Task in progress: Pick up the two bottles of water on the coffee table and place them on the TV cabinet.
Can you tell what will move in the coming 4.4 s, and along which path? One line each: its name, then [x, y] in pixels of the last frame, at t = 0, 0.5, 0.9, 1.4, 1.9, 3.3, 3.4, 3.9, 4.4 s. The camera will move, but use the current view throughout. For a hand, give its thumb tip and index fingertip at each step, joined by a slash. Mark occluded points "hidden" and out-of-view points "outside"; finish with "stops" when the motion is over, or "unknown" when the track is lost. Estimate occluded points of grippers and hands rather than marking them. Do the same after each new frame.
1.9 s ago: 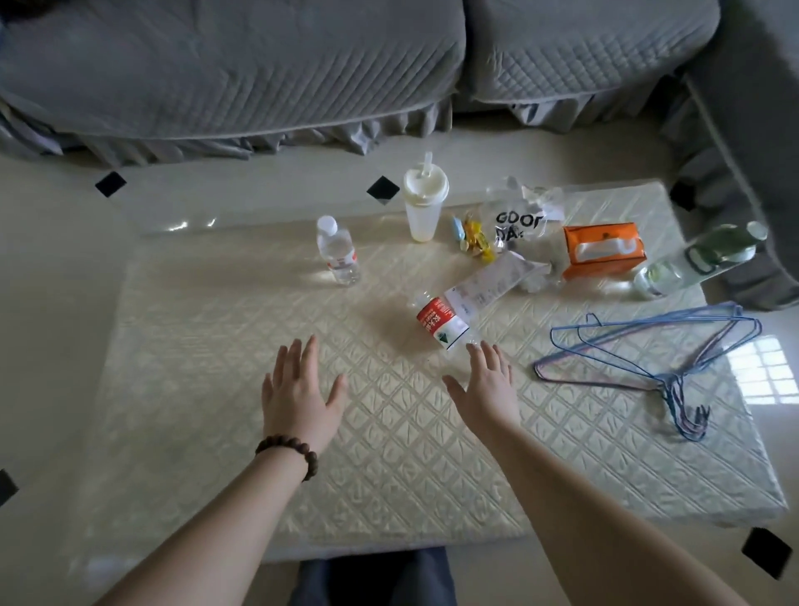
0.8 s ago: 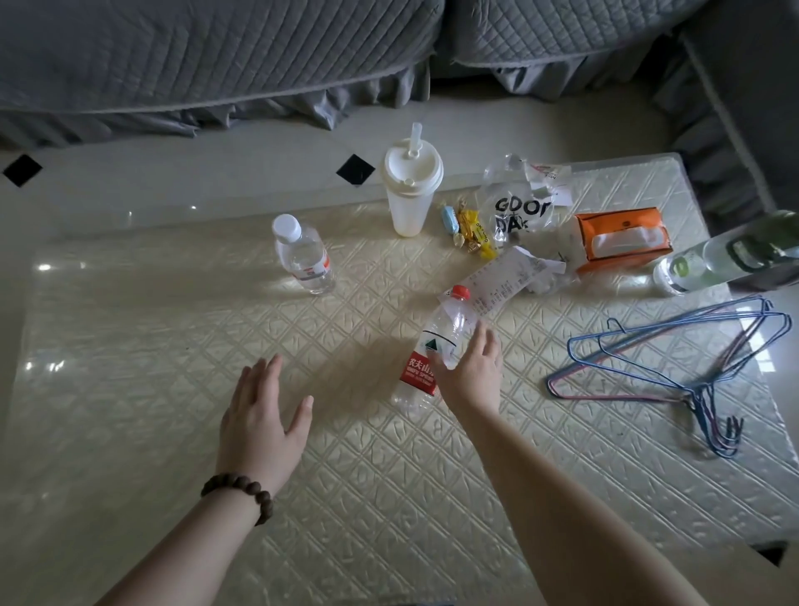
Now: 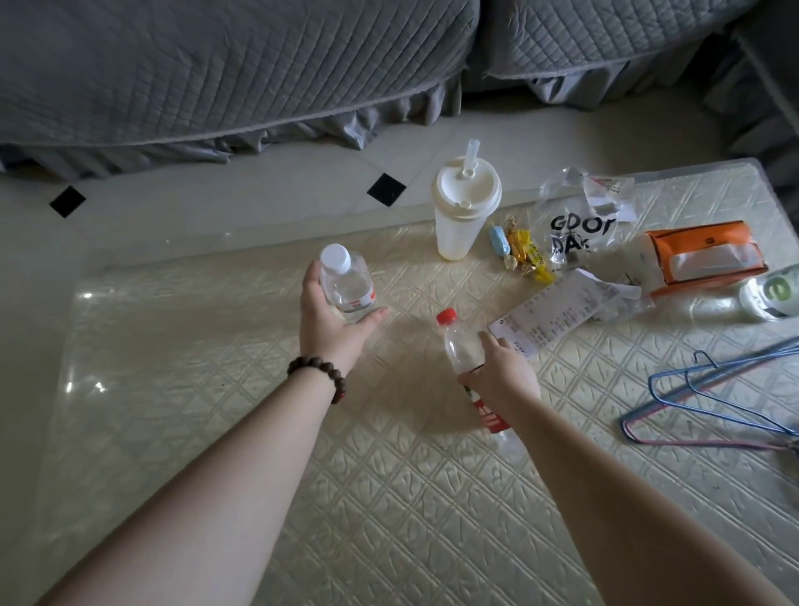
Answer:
clear white-capped water bottle: [348, 287] [336, 286] [341, 363] outside hidden hidden hidden hidden outside
red-capped bottle with wide red label: [477, 379] [488, 377] [538, 411] hidden hidden hidden hidden hidden outside
left hand: [390, 310]/[328, 265] [368, 300]/[327, 269] [388, 400]/[323, 312] unknown
right hand: [458, 376]/[481, 334] [467, 374]/[498, 325] [494, 387]/[570, 298] unknown

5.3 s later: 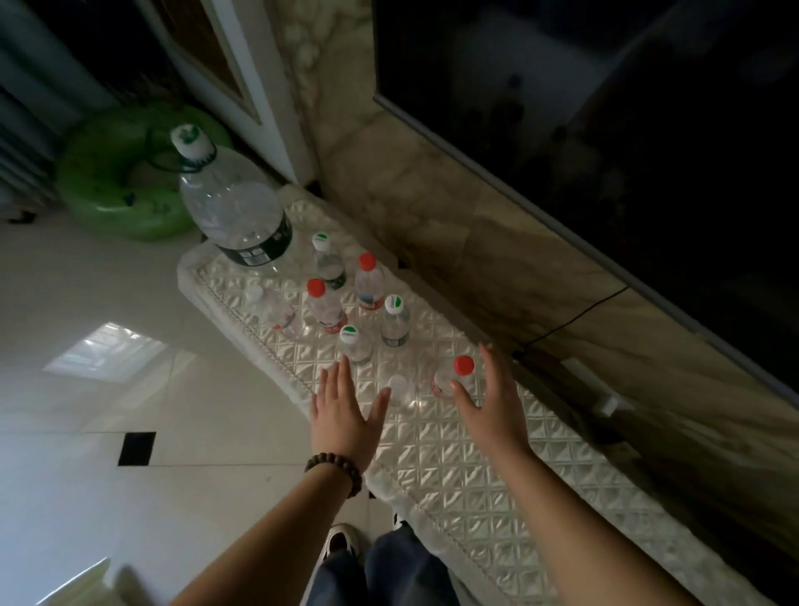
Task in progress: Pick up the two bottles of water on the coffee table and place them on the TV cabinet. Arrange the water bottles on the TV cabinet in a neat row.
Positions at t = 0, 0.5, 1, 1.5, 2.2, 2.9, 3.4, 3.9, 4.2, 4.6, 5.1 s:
small clear white-capped bottle: [272, 309] [272, 309] [272, 309] [272, 309] [252, 269] [261, 255] stops
green-labelled water bottle: [328, 264] [328, 264] [328, 264] [328, 264] [287, 237] stops
small red-capped bottle with red label: [326, 307] [326, 307] [326, 307] [326, 307] [326, 307] [326, 307] [326, 307] [323, 303] [286, 291] [285, 279] [287, 278]
red-capped bottle with blue label: [370, 284] [370, 284] [370, 284] [370, 284] [370, 284] [370, 284] [370, 284] [364, 285] [337, 271] [308, 259] [309, 260]
left hand: [387, 385]/[341, 351] [279, 356]/[224, 331] [217, 307]/[182, 287] [285, 309]/[250, 281] [265, 270]/[239, 255] [278, 256]/[241, 243] [300, 287]/[279, 274] [328, 301]/[311, 283] [296, 287]/[273, 274] [292, 273]/[270, 263] [297, 274]/[264, 263]
right hand: [451, 378]/[480, 342] [391, 342]/[407, 304] [300, 287]/[316, 264] [311, 253]/[318, 228] [284, 226]/[285, 209] [285, 235]/[277, 206] [335, 246]/[341, 223] [358, 274]/[361, 254] [330, 255]/[335, 238] [294, 249]/[295, 235] [298, 252]/[299, 224]

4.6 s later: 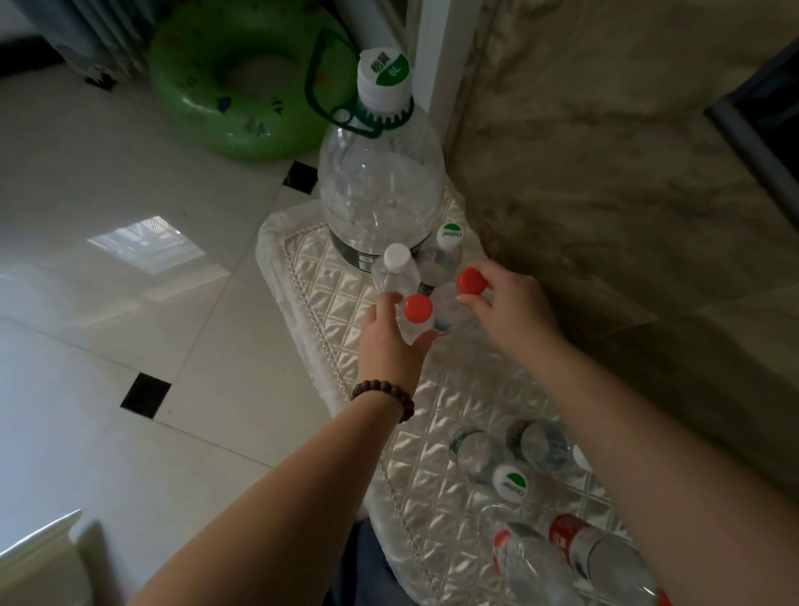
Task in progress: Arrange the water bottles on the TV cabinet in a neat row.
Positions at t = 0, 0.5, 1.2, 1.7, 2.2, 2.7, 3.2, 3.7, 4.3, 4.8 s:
clear white-capped water bottle: [524, 562] [524, 562] [524, 562] [524, 562] [524, 562] [524, 562] [524, 562] [524, 562] [486, 512] [451, 429]
red-capped bottle with wide red label: [602, 560] [602, 560] [602, 560] [602, 560] [602, 560] [602, 560] [602, 560] [602, 560] [593, 518] [503, 399]
green-labelled water bottle: [483, 460] [483, 460] [483, 460] [483, 457] [429, 374] [437, 364] [428, 370] stops
green-labelled water bottle: [544, 446] [544, 446] [544, 446] [547, 451] [489, 363] [478, 343] stops
left hand: [437, 329]/[407, 299] [443, 333]/[397, 294] [506, 514]/[485, 433] [508, 489]/[486, 430] [458, 392]/[416, 363] [467, 378]/[413, 346] [457, 446]/[439, 397] outside/[543, 511] [526, 553]/[494, 485] [485, 450]/[442, 403]
right hand: [455, 296]/[462, 272] [459, 302]/[472, 256] [592, 450]/[626, 405] [560, 461]/[584, 423] [495, 363]/[507, 334] [475, 344]/[486, 313] [544, 395]/[573, 346] outside/[699, 533] [621, 561]/[660, 528] [509, 424]/[532, 384]

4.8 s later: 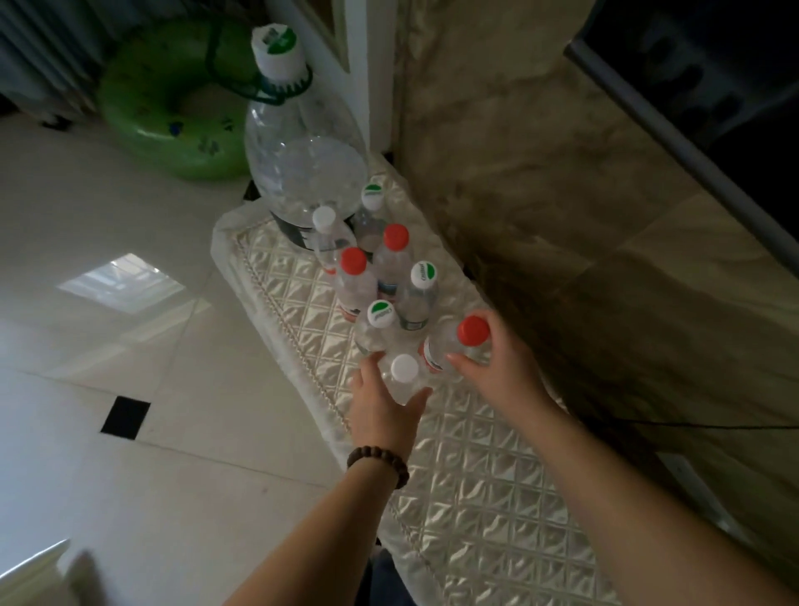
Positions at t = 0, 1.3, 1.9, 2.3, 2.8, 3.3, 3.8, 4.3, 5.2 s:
clear white-capped water bottle: [399, 375] [401, 358] stops
green-labelled water bottle: [377, 331] [377, 331] [377, 331] [377, 331] [377, 331] [377, 322] [376, 318] stops
left hand: [429, 385]/[386, 349] [341, 236]/[320, 214] [332, 236]/[313, 216] [364, 280]/[351, 250] [357, 277]/[343, 252] [392, 320]/[372, 294] [391, 315]/[375, 292] [387, 314]/[377, 284] [394, 310]/[371, 295]
right hand: [444, 354]/[462, 316] [372, 207]/[369, 175] [379, 207]/[381, 178] [391, 254]/[383, 227] [396, 248]/[393, 213] [423, 300]/[410, 270] [418, 300]/[412, 272] stops

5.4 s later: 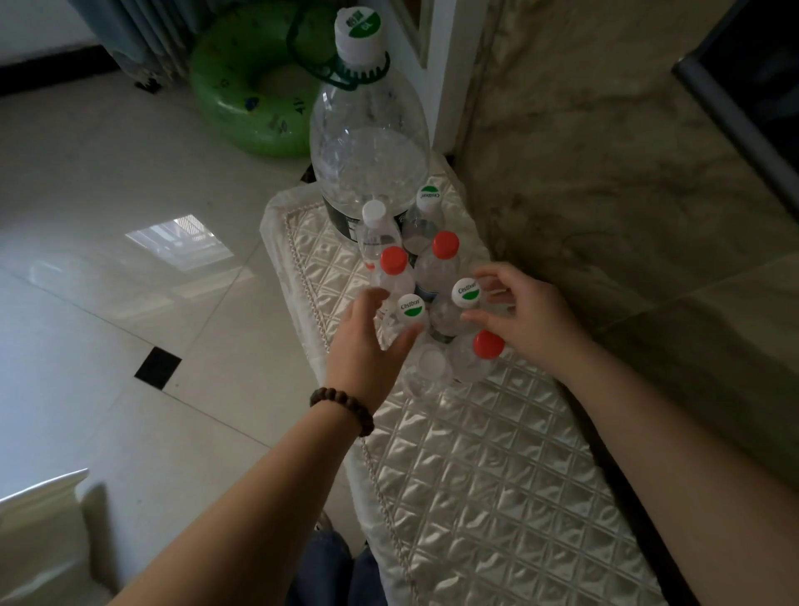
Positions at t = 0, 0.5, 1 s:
left hand: [419, 325]/[392, 295] [444, 376]/[426, 349] [437, 375]/[424, 348]
right hand: [460, 319]/[468, 277] [471, 366]/[473, 331] [466, 367]/[466, 332]

